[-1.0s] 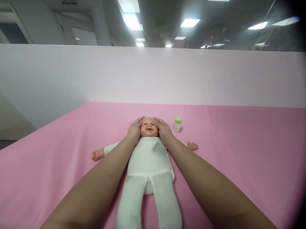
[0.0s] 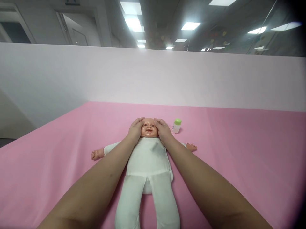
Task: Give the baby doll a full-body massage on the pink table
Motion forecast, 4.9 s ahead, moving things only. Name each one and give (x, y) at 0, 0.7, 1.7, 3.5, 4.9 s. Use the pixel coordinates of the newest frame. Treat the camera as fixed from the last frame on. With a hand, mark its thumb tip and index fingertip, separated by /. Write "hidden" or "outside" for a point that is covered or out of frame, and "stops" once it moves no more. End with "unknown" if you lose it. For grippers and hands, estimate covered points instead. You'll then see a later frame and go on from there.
left hand: (145, 122)/(145, 119) (148, 123)/(145, 120) (143, 120)/(144, 119) (140, 123)/(143, 124) (139, 136)/(134, 129)
right hand: (154, 121)/(154, 120) (150, 123)/(154, 120) (155, 123)/(153, 118) (155, 121)/(152, 124) (271, 197)/(264, 180)

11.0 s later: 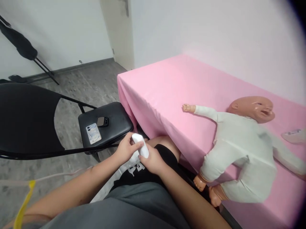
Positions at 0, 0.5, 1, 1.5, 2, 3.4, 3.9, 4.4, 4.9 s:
white power bank: (141, 145) (166, 155) (170, 160) (178, 159) (175, 163) (174, 151) (176, 152) (166, 151) (138, 136)
white charging cable: (62, 174) (62, 174) (72, 171) (83, 167) (103, 147) (120, 134) (119, 136) (109, 135) (74, 165)
right hand: (138, 158)/(138, 147) (160, 159)/(156, 149) (161, 169)/(157, 154) (170, 163)/(163, 148) (167, 168)/(161, 154) (169, 145)/(164, 146) (168, 150)/(164, 147) (155, 152)/(153, 148) (145, 162)/(145, 151)

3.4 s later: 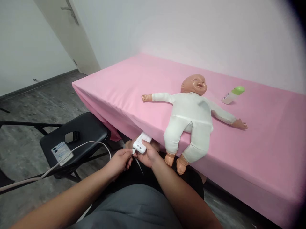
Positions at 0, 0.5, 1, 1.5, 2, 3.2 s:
white power bank: (142, 142) (141, 143) (134, 145) (110, 141) (83, 139) (85, 132)
white charging cable: (84, 144) (80, 147) (66, 149) (26, 198) outside (70, 174)
left hand: (134, 149)/(134, 156) (134, 149)/(131, 156) (127, 151)/(126, 144) (117, 144)/(114, 146) (92, 141)/(81, 144) (116, 141)/(117, 134)
right hand: (141, 139)/(137, 141) (138, 143)/(136, 142) (126, 150)/(126, 147) (121, 164)/(120, 153) (124, 159)/(124, 153) (138, 160)/(143, 161)

